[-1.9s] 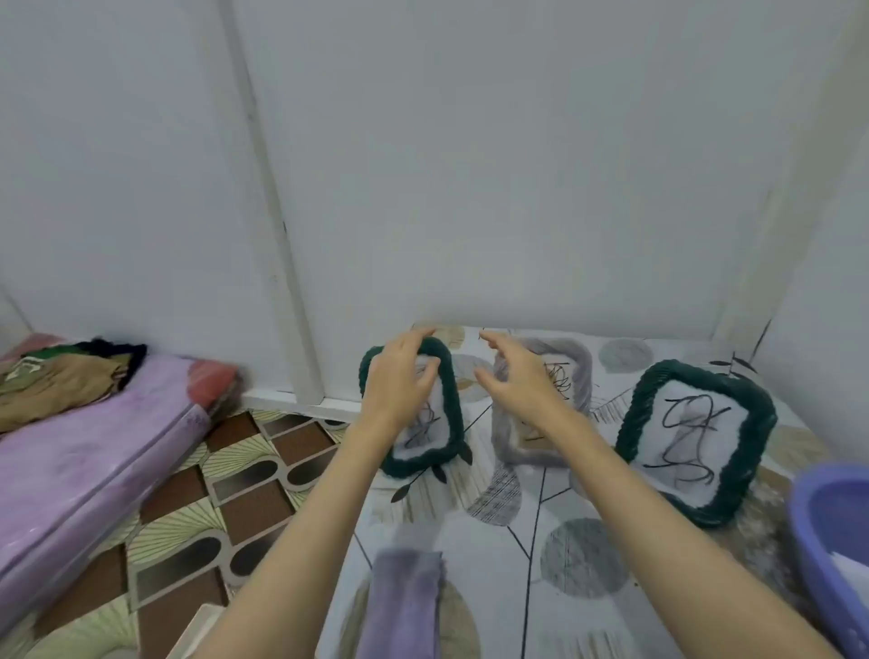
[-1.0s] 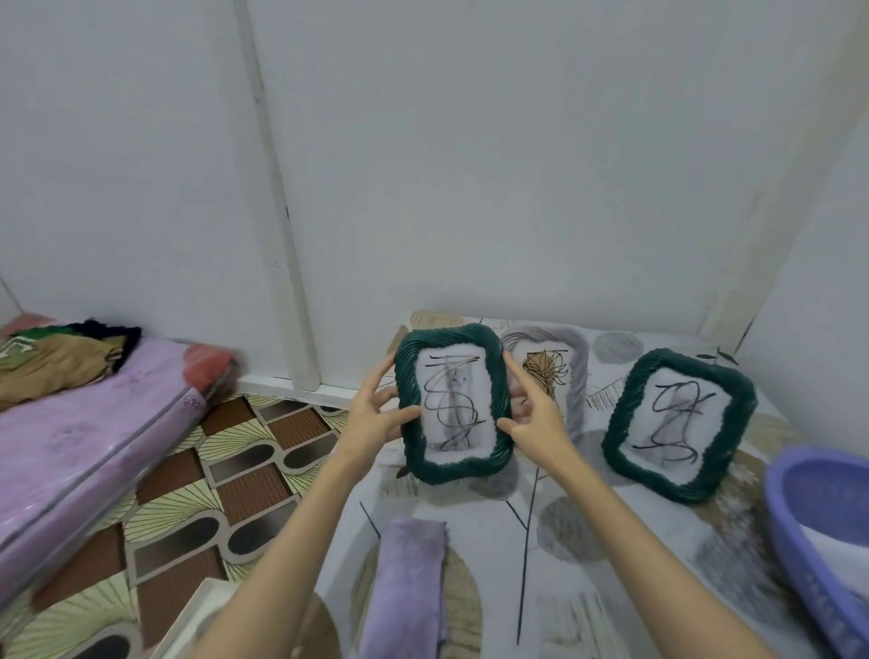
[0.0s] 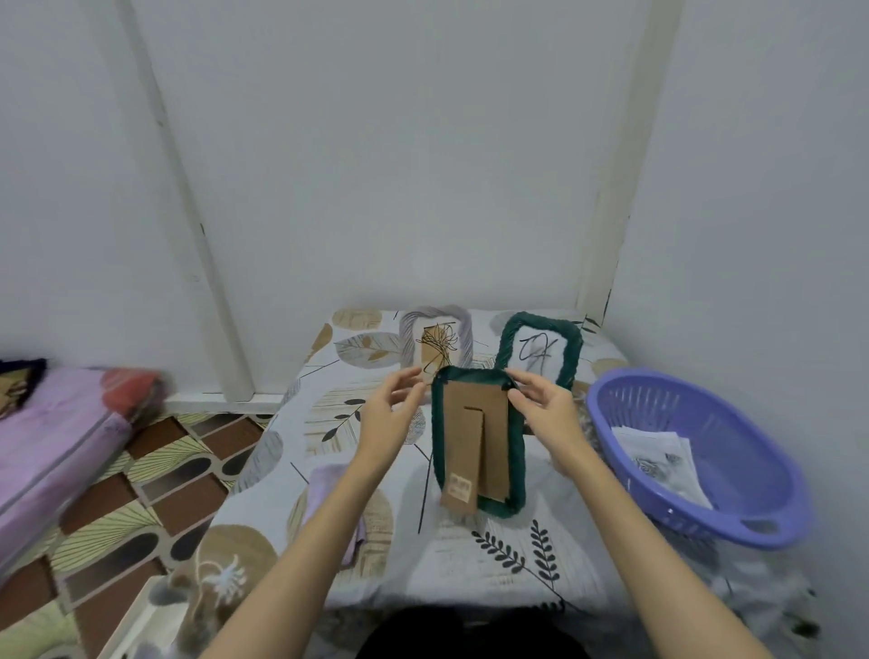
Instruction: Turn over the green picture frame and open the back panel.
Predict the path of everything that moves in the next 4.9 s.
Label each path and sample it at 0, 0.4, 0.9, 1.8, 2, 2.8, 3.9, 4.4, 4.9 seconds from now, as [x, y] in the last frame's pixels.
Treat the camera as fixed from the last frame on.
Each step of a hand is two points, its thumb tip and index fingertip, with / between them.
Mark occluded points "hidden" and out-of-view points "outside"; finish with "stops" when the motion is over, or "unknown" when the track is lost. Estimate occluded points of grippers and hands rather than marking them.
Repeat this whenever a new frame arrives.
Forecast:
green picture frame: [478, 442] [472, 495] [469, 498] [471, 494] [470, 494] [471, 495] [472, 495] [470, 494] [487, 497]
brown cardboard back panel: [475, 442] [471, 492] [468, 498] [470, 493] [469, 490] [469, 492] [470, 483] [410, 459] [389, 494]
left hand: [422, 382]/[423, 365] [461, 479]/[430, 434] [463, 482]/[438, 449] [461, 478]/[438, 438] [458, 519]/[441, 472] [452, 558]/[447, 539] [475, 524]/[454, 490] [374, 466]/[378, 438] [353, 497]/[355, 478]
right hand: [510, 391]/[502, 367] [492, 446]/[502, 430] [467, 479]/[491, 449] [468, 477]/[491, 436] [485, 534]/[493, 467] [503, 559]/[503, 534] [486, 544]/[487, 512] [515, 499]/[518, 478] [538, 502]/[534, 479]

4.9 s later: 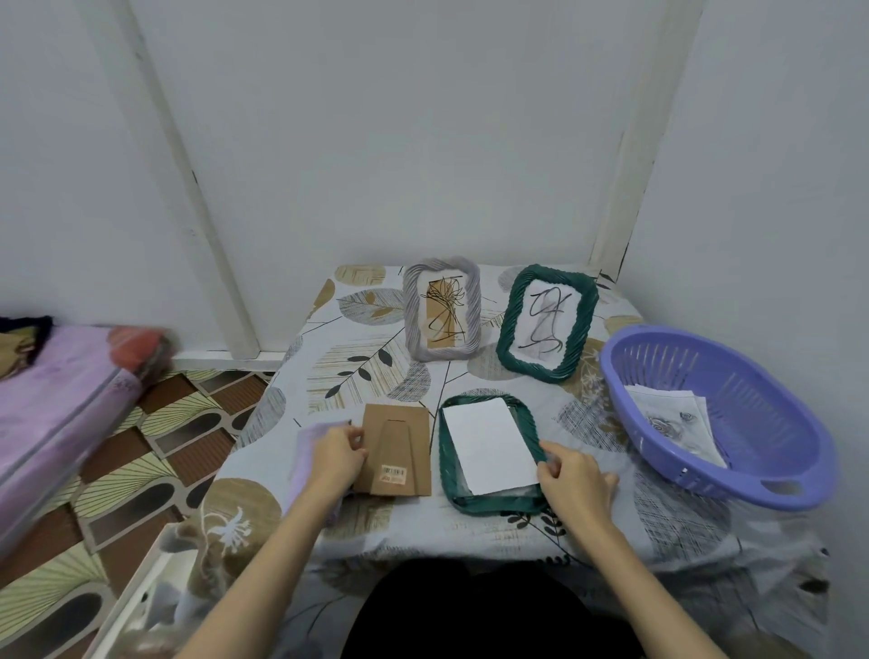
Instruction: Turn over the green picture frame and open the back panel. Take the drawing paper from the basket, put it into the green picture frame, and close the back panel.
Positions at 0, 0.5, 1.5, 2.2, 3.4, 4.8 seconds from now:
paper with abstract line drawing: [490, 446] [486, 444] [556, 422] [614, 442] stops
paper with rose drawing: [673, 424] [673, 424] [673, 424] [673, 424] [671, 422] [468, 413]
left hand: [357, 452]/[359, 434] [455, 444]/[446, 429] [530, 432]/[524, 391] [609, 464]/[586, 422] [634, 395]/[618, 394] [474, 401]/[462, 384]
right hand: [545, 459]/[541, 437] [506, 456]/[526, 446] [648, 454]/[650, 412] [667, 454]/[654, 415] [695, 462]/[719, 437] [495, 431]/[466, 417]

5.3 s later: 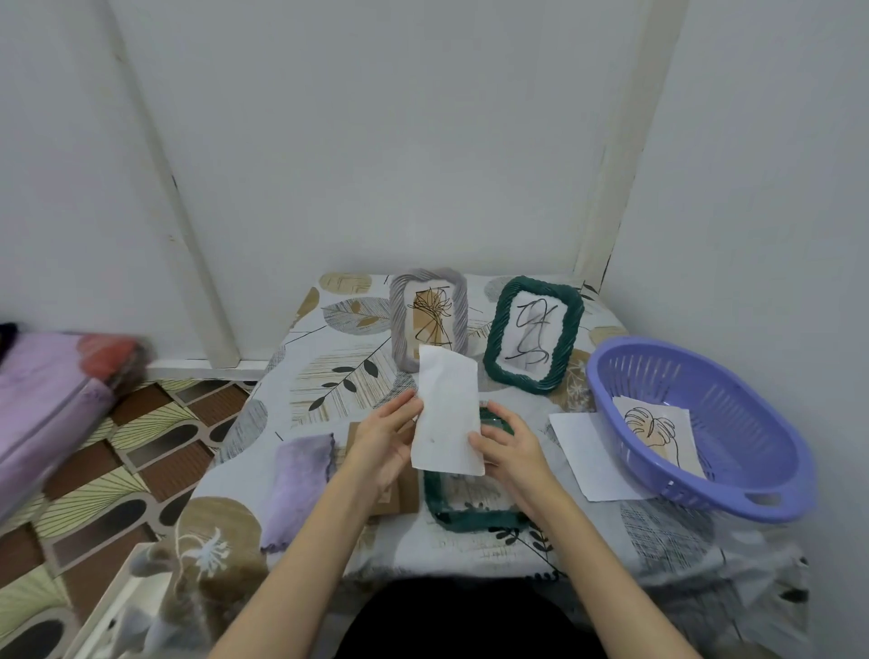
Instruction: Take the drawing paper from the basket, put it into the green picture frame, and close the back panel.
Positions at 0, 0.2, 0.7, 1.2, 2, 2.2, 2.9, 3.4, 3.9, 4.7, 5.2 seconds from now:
brown cardboard back panel: [386, 482] [386, 482] [386, 482] [386, 482] [384, 465] [383, 457] [492, 429] [480, 452] [478, 458] stops
paper with rose drawing: [448, 410] [473, 424] [472, 461] [475, 463] [474, 464] [475, 465] [478, 493] hidden hidden hidden hidden
left hand: [423, 404]/[420, 389] [435, 427]/[436, 415] [452, 492]/[443, 446] [453, 502]/[446, 449] [402, 456]/[355, 444] [397, 450]/[360, 440] [468, 421]/[452, 396] [454, 462]/[447, 419] [453, 468]/[445, 420] [456, 469]/[445, 442] [453, 462]/[433, 434]
right hand: [469, 437]/[485, 405] [500, 442]/[500, 414] [494, 486]/[495, 451] [495, 489]/[497, 448] [493, 498]/[491, 454] [493, 497]/[492, 455] [508, 430]/[522, 393] [501, 454]/[504, 422] [500, 468]/[500, 433] [499, 469]/[506, 468] [502, 457]/[509, 441]

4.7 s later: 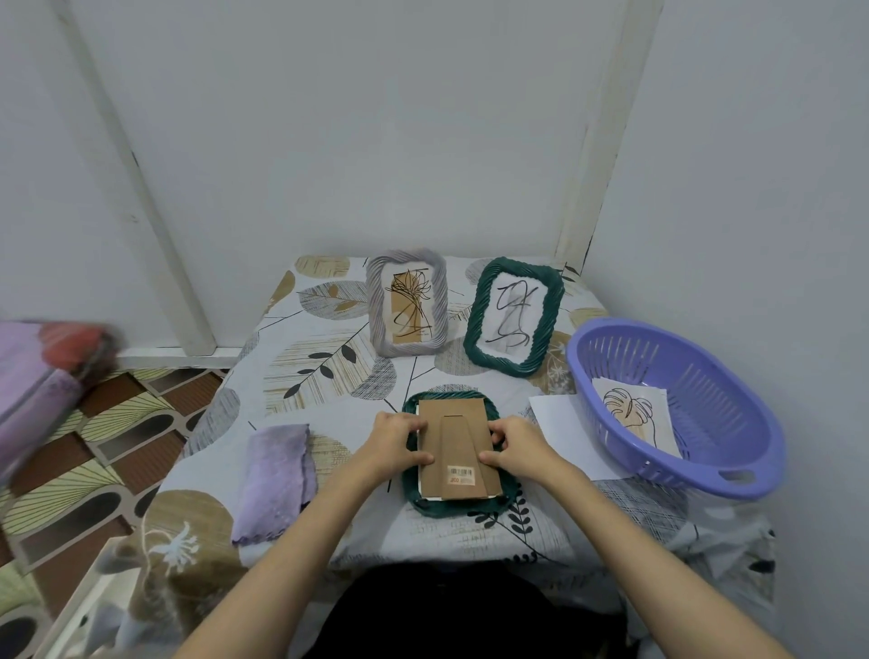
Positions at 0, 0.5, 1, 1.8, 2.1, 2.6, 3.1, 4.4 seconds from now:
left hand: [435, 454]/[424, 427] [433, 447]/[412, 419] [432, 456]/[415, 425] [426, 409]/[414, 394] [428, 412]/[420, 398] [426, 412]/[422, 406] [430, 456]/[428, 443] [433, 490]/[425, 479]
right hand: [479, 453]/[486, 452] [482, 441]/[489, 425] [490, 455]/[489, 431] [475, 410]/[478, 393] [475, 412]/[473, 395] [475, 412]/[474, 402] [501, 458]/[493, 450] [505, 481]/[492, 473]

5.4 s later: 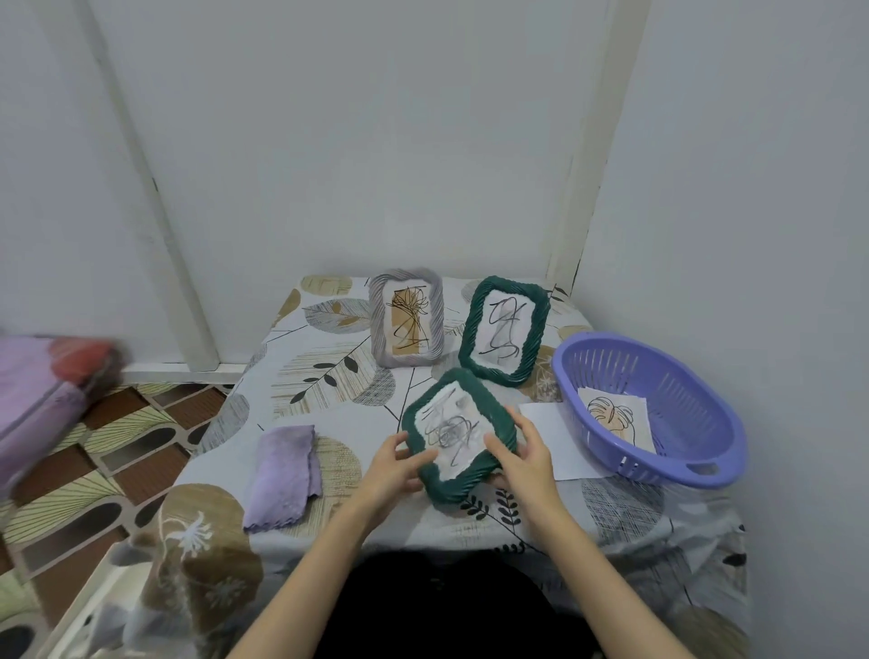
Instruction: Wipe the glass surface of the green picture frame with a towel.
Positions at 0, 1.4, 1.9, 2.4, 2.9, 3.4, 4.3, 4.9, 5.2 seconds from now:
green picture frame: [459, 435] [437, 467] [433, 460] stops
paper with rose drawing: [455, 431] hidden [413, 452] [414, 455] [414, 458] [415, 460] [431, 450] [429, 449] [431, 443]
folded purple towel: [282, 477] [439, 448] [442, 430] [429, 422] [418, 427] [415, 434] [450, 429] [432, 423] [430, 476]
left hand: [438, 455]/[418, 438] [407, 416]/[399, 410] [413, 493]/[396, 424] [411, 493]/[397, 425] [412, 492]/[397, 423] [411, 491]/[397, 423] [411, 488]/[398, 424] [406, 494]/[396, 422] [407, 496]/[395, 422]
right hand: [481, 438]/[496, 408] [439, 433]/[450, 403] [434, 448]/[433, 424] [437, 438]/[426, 412] [415, 431]/[407, 418] [409, 441]/[402, 433] [456, 431]/[438, 420] [436, 429]/[420, 414] [446, 505]/[414, 483]

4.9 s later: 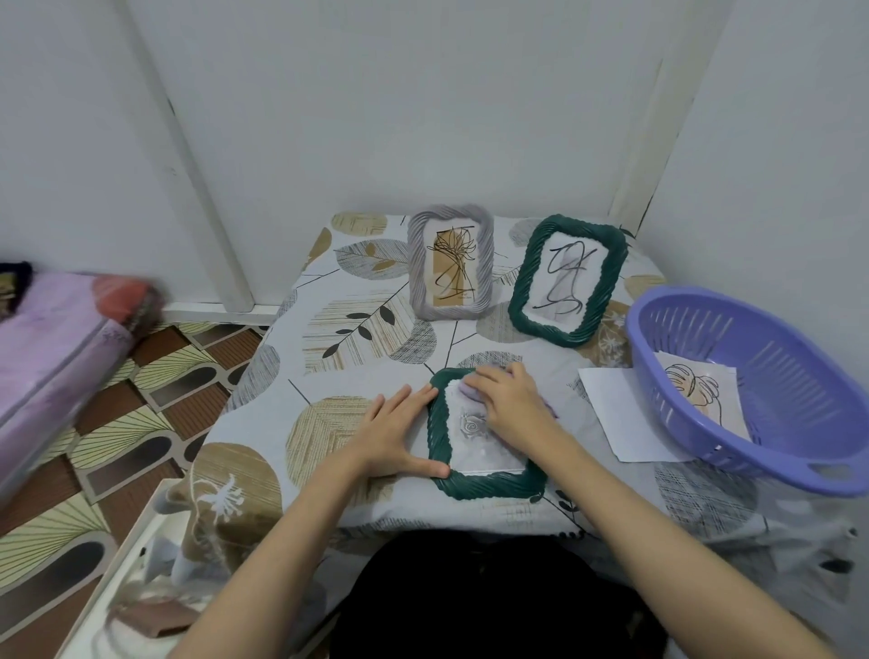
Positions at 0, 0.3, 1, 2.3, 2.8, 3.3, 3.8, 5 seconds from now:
green picture frame: [486, 432] [485, 432] [485, 431] [486, 434] [486, 434] [482, 433] [460, 398] [321, 265]
paper with rose drawing: [482, 429] [484, 423] [484, 422] [482, 450] [482, 450] [483, 436] [455, 395] [300, 237]
folded purple towel: [478, 387] [477, 450] [477, 458] [518, 407] [350, 432] [343, 427] stops
left hand: [450, 472]/[438, 385] [452, 476]/[437, 385] [450, 473]/[436, 385] [488, 373]/[493, 402] [347, 408]/[322, 370] [446, 408]/[416, 366] [419, 375]/[400, 332] [297, 261]/[271, 220]
right hand: [483, 394]/[464, 376] [494, 481]/[459, 457] [486, 468]/[459, 455] [523, 395]/[541, 369] [543, 422]/[546, 407] [514, 413]/[524, 402] [496, 392]/[510, 356] [347, 256]/[348, 207]

